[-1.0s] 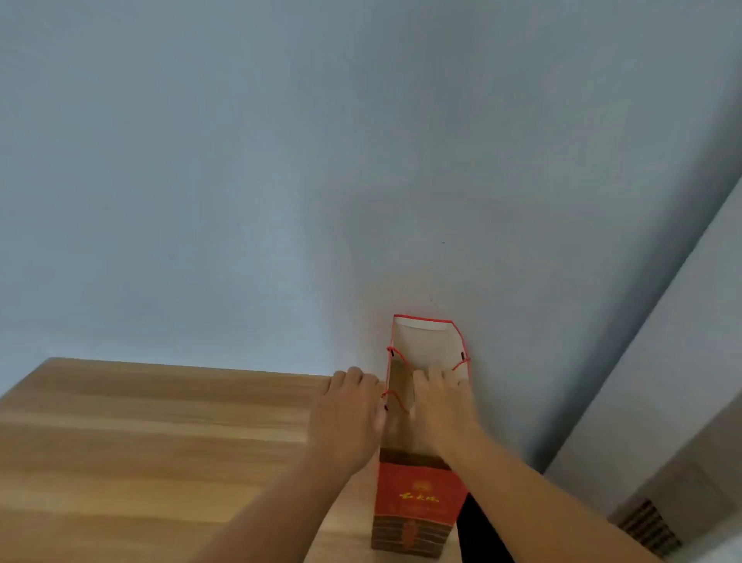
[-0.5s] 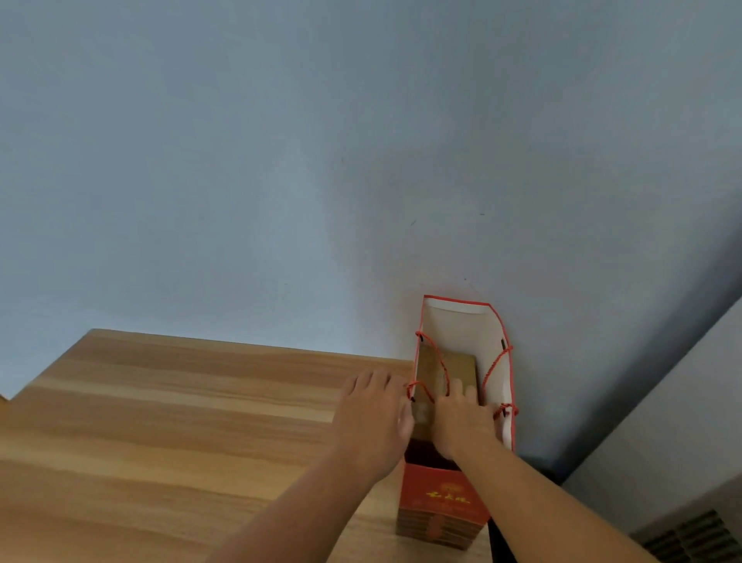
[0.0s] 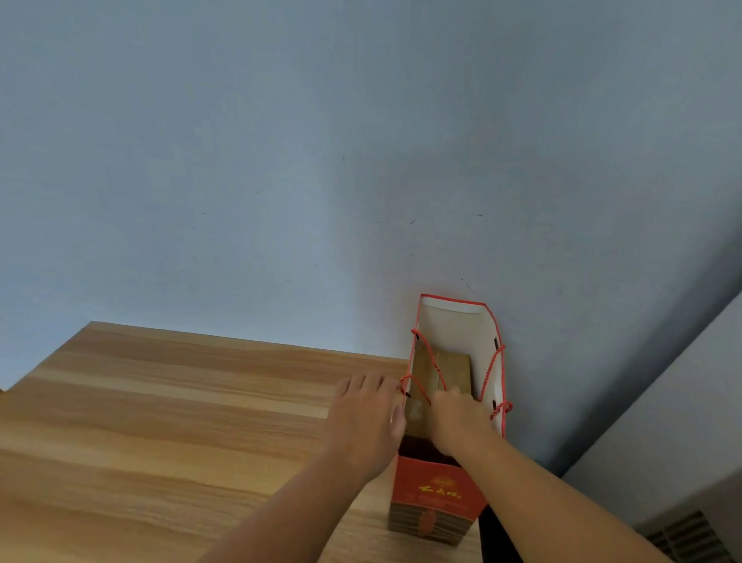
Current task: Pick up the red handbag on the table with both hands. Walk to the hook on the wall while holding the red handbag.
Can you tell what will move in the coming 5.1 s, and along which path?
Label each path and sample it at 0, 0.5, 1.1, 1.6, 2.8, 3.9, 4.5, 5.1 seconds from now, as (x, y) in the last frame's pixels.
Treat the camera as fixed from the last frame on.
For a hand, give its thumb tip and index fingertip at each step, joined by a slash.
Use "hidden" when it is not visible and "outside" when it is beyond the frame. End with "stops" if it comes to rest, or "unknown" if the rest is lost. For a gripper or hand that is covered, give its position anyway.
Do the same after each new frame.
red paper gift bag: (444, 435) (433, 460) (382, 552) outside hidden hidden outside outside
left hand: (404, 400)/(400, 382) (482, 364)/(432, 334) (345, 376)/(350, 376) outside unknown
right hand: (454, 433)/(446, 411) (437, 321)/(443, 316) (376, 401)/(373, 384) outside unknown

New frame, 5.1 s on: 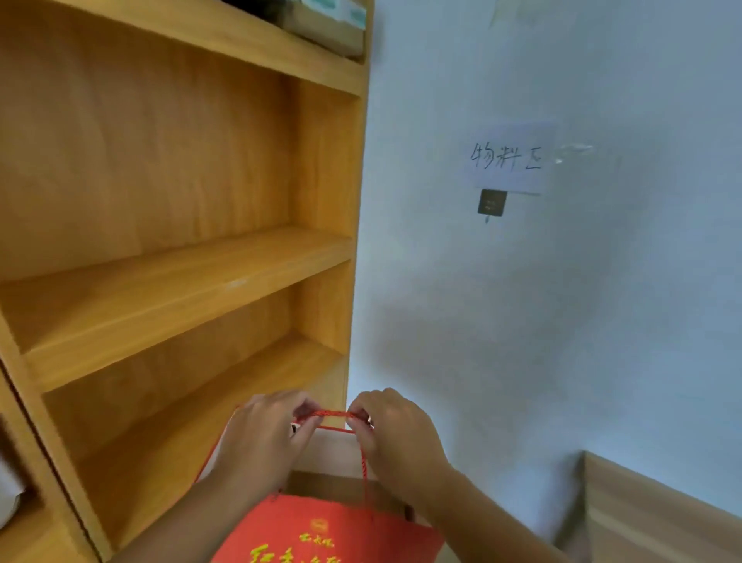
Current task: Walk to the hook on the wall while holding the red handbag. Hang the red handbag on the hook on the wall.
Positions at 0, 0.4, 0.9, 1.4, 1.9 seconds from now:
red paper gift bag: (319, 517) (425, 425) (438, 336) (441, 281) (462, 265)
left hand: (321, 417)/(318, 417) (415, 349)/(414, 350) (444, 286)/(444, 284) (457, 244)/(459, 241) (475, 213)/(474, 213)
right hand: (349, 413)/(348, 414) (437, 347)/(435, 351) (460, 288)/(462, 289) (470, 243)/(470, 244) (489, 212)/(487, 212)

